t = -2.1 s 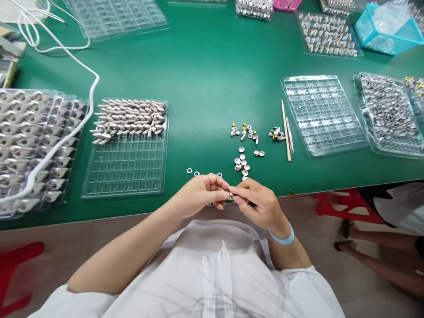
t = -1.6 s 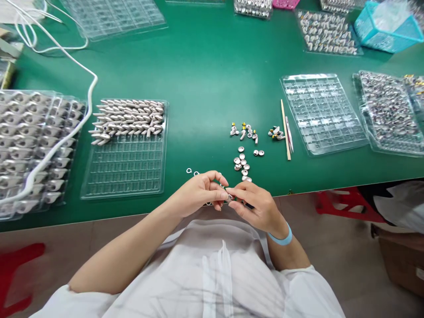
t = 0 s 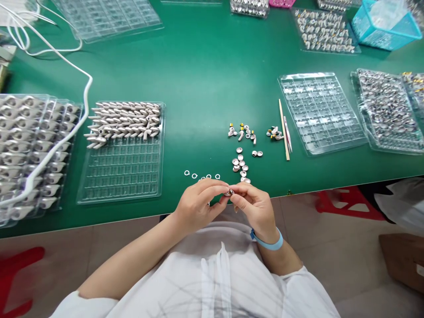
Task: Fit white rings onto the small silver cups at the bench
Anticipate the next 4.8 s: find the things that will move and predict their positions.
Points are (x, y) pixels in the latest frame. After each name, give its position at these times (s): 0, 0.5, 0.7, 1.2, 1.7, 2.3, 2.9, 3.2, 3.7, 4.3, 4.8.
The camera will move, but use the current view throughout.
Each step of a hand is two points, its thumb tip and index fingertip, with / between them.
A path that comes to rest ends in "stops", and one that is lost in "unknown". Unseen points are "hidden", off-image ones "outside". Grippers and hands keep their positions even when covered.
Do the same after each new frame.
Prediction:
left hand: (226, 196)/(231, 193) (225, 197)/(230, 198) (225, 198)/(232, 200) (226, 198)/(233, 193) (221, 194)/(234, 190) (224, 194)/(232, 189) (222, 195)/(231, 192) (222, 195)/(229, 192) (223, 196)/(228, 192) (224, 198)/(228, 197) (222, 203)/(230, 203)

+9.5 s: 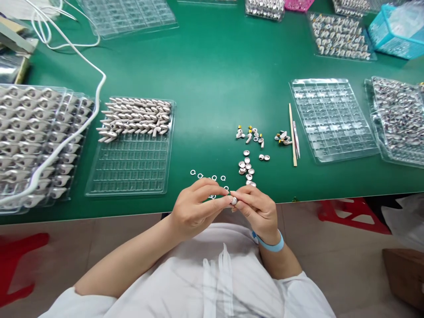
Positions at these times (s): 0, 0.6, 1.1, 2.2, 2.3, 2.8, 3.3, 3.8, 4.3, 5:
right hand: (237, 204)/(233, 194) (236, 205)/(232, 195) (235, 207)/(232, 196) (235, 206)/(231, 193) (234, 208)/(231, 192) (233, 207)/(232, 193) (235, 206)/(232, 194) (233, 205)/(228, 191) stops

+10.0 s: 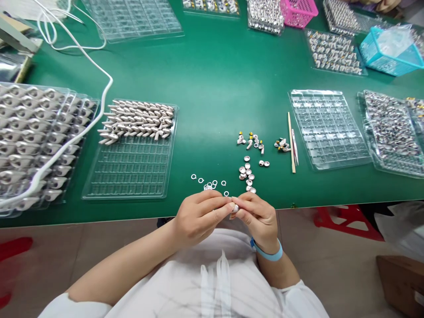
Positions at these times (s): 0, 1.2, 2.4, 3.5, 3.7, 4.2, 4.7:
right hand: (237, 212)/(235, 200) (238, 211)/(233, 196) (237, 214)/(234, 197) (234, 209)/(228, 197) stops

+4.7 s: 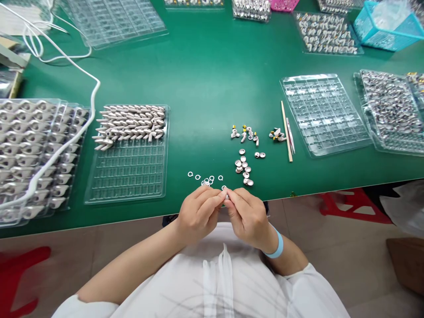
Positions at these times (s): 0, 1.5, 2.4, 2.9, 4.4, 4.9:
silver earbud-shaped part with round cap: (227, 196) (229, 194) (101, 143) (102, 146) (109, 144) (109, 144)
silver earbud-shaped part with yellow tab: (256, 139) (256, 139) (256, 139) (256, 139) (257, 138) (234, 195)
left hand: (220, 201)/(230, 198) (221, 199)/(231, 197) (97, 148)/(104, 142) (112, 147)/(113, 150) (217, 183)/(218, 180) (234, 195)/(236, 192)
right hand: (229, 204)/(221, 190) (232, 201)/(225, 190) (253, 195)/(246, 182) (248, 193)/(240, 182) (262, 142)/(259, 140) (242, 200)/(236, 194)

